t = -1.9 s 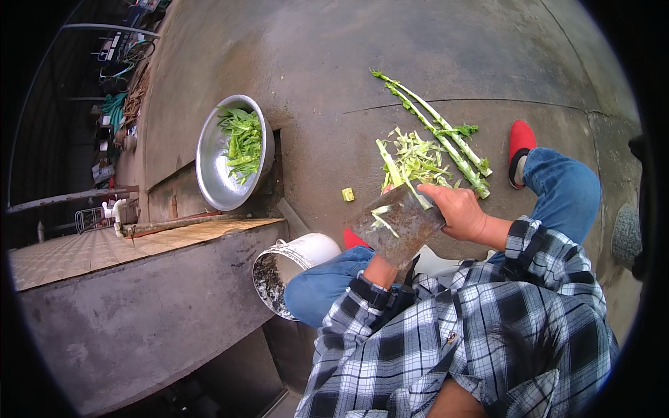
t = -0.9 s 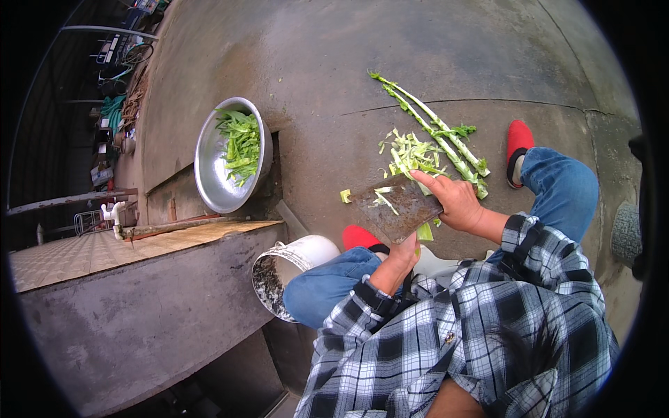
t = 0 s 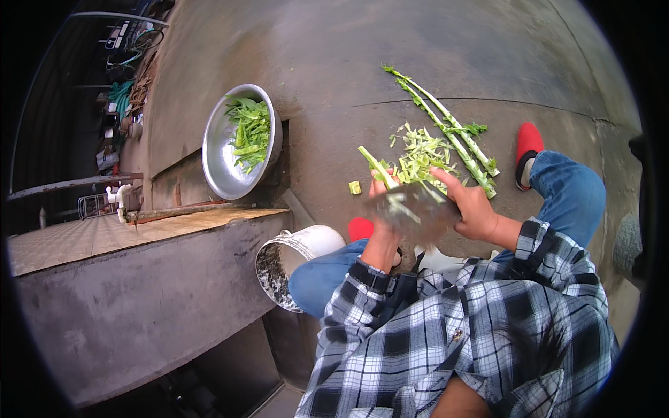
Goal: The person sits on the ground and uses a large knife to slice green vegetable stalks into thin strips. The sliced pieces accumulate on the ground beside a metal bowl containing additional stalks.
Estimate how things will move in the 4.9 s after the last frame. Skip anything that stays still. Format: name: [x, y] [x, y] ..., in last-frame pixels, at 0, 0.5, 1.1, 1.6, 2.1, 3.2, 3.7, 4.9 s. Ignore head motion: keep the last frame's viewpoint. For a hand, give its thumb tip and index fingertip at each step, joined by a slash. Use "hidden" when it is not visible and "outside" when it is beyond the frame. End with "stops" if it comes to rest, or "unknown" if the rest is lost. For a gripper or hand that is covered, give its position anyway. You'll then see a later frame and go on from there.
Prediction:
large metal cleaver: [414, 211] [408, 250] [409, 231] [407, 221] [449, 122] [407, 233] [406, 223] [407, 217]
short peeled green stalk: [385, 176] [383, 180] [388, 178] [394, 174] [398, 185] [386, 174] [398, 172] [408, 174]
left hand: [372, 173]/[388, 170] [367, 174]/[384, 173] [373, 175]/[390, 178] [402, 182]/[412, 183] [389, 178]/[402, 181] [381, 181]/[395, 184] [391, 185]/[419, 179] [424, 193]/[427, 188]
right hand: [448, 213]/[436, 168] [444, 231]/[425, 201] [445, 225]/[424, 188] [444, 219]/[423, 182] [454, 163]/[450, 139] [445, 222]/[427, 185] [444, 219]/[428, 179] [448, 213]/[431, 170]

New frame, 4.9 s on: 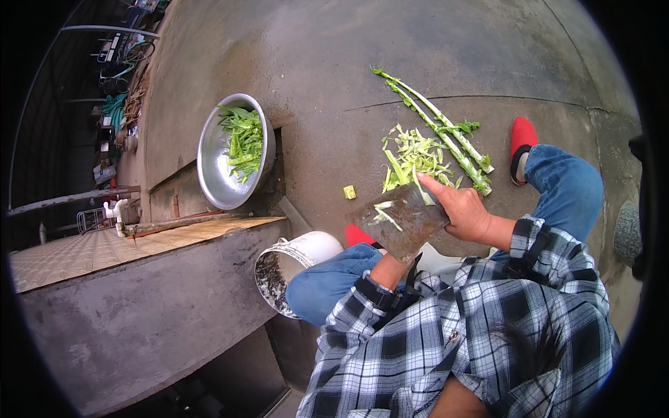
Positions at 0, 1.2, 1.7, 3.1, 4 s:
large metal cleaver: [400, 220] [444, 116] [416, 155] [444, 165] [414, 194]
short peeled green stalk: [400, 177] [415, 194] [389, 183] [414, 177] [381, 184]
left hand: [417, 195]/[421, 189] [405, 191]/[419, 195] [380, 176]/[397, 173] [409, 179]/[419, 174] [364, 176]/[379, 169]
right hand: [442, 214]/[422, 172] [452, 154]/[451, 132] [442, 183]/[437, 149] [434, 196]/[430, 156] [442, 201]/[426, 170]

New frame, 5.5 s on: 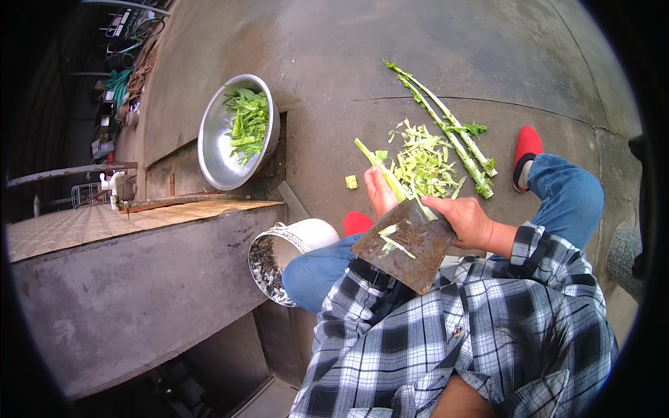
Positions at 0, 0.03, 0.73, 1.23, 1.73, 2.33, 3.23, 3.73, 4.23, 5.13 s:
large metal cleaver: [406, 245] [405, 245] [406, 248] [406, 223] [405, 221] [424, 181] [406, 206] [404, 201] [412, 183] [432, 144]
short peeled green stalk: [384, 171] [384, 172] [387, 175] [391, 172] [397, 170] [412, 184] [411, 164] [423, 193] [431, 204] [400, 176]
left hand: [371, 168]/[380, 165] [371, 168]/[380, 166] [373, 170]/[383, 167] [404, 181]/[397, 175] [397, 177]/[405, 172] [403, 175]/[414, 173] [420, 241]/[419, 229] [422, 210]/[421, 204] [427, 201]/[429, 195] [388, 166]/[404, 165]
right hand: [440, 228]/[424, 199] [440, 229]/[424, 200] [441, 230]/[424, 202] [442, 216]/[426, 183] [443, 214]/[426, 179] [440, 194]/[428, 171] [446, 201]/[429, 168] [447, 199]/[432, 165] [447, 191]/[434, 155] [446, 178]/[445, 148]

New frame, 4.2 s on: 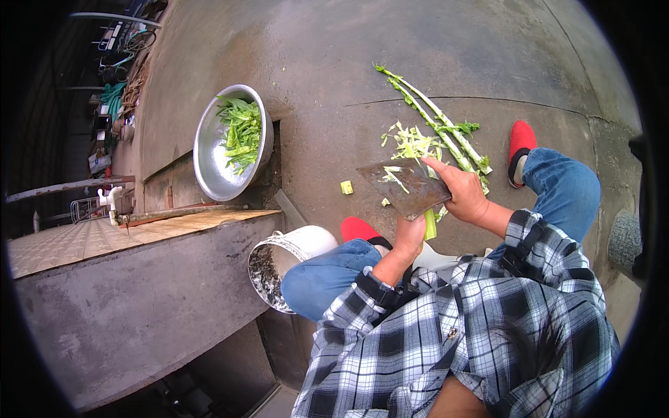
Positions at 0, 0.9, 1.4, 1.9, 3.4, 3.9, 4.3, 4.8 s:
large metal cleaver: [406, 186] [423, 146] [408, 254] [407, 251] [400, 211] [442, 118] [416, 176] [402, 244]
short peeled green stalk: [425, 206] [394, 180] [376, 178] [377, 176] [401, 169] [405, 186] [380, 178] [375, 177]
left hand: [422, 202]/[423, 196] [381, 171]/[397, 168] [359, 173]/[377, 171] [362, 173]/[378, 174] [410, 197]/[422, 184] [394, 178]/[407, 185] [368, 175]/[382, 177] [362, 175]/[377, 178]
right hand: [441, 191]/[426, 158] [439, 179]/[436, 150] [439, 232]/[420, 210] [438, 231]/[419, 206] [438, 204]/[419, 172] [452, 149]/[452, 136] [438, 194]/[442, 174] [443, 227]/[423, 189]

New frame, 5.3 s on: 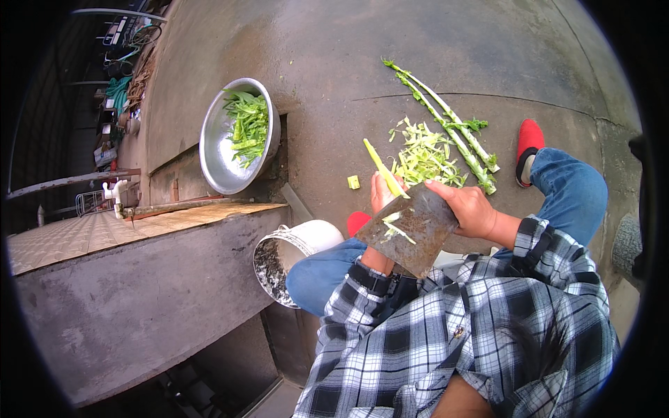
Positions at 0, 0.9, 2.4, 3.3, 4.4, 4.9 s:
large metal cleaver: [409, 229] [410, 202] [417, 178] [433, 150] [410, 250] [409, 239]
short peeled green stalk: [385, 171] [406, 163] [433, 207] [403, 174] [388, 169] [390, 167]
left hand: [375, 173]/[389, 176] [412, 195]/[418, 185] [436, 197]/[440, 201] [390, 165]/[408, 160] [376, 167]/[389, 160] [383, 168]/[392, 163]
right hand: [447, 217]/[429, 181] [448, 200]/[434, 164] [450, 187]/[439, 147] [448, 179]/[447, 154] [448, 227]/[428, 204] [447, 223]/[427, 197]

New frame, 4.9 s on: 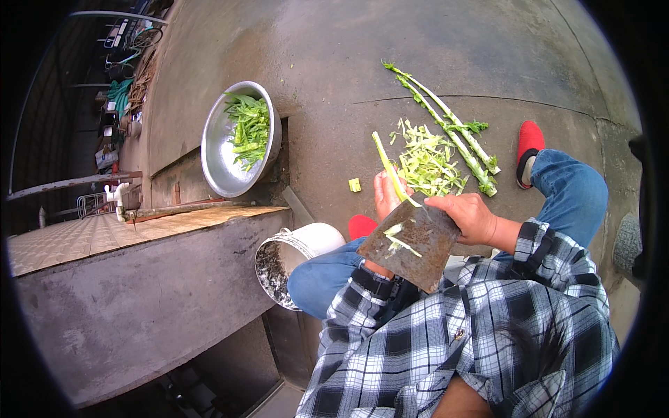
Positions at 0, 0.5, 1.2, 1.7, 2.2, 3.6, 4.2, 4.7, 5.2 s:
large metal cleaver: [410, 241] [406, 224] [457, 117] [452, 123] [450, 139] [502, 116] [452, 135] [452, 131] [487, 126]
short peeled green stalk: [391, 170] [396, 170] [409, 196] [405, 182] [343, 167] hidden hidden hidden hidden
long unpeeled green stalk: [453, 135] [453, 135] [453, 135] hidden hidden [435, 135] [426, 151] [392, 155] [369, 132]
left hand: [384, 171]/[393, 166] [408, 184]/[404, 176] [395, 175]/[405, 174] [398, 176]/[391, 164] [326, 167]/[328, 173] [465, 174]/[455, 165] [427, 191]/[412, 176] [399, 154]/[398, 156] [352, 130]/[366, 127]
right hand: [448, 226]/[427, 200] [447, 218]/[423, 190] [465, 148]/[466, 132] [460, 157]/[460, 146] [458, 174]/[456, 162] [490, 152]/[495, 149] [457, 151]/[459, 143] [461, 155]/[463, 151] [471, 137]/[472, 118]

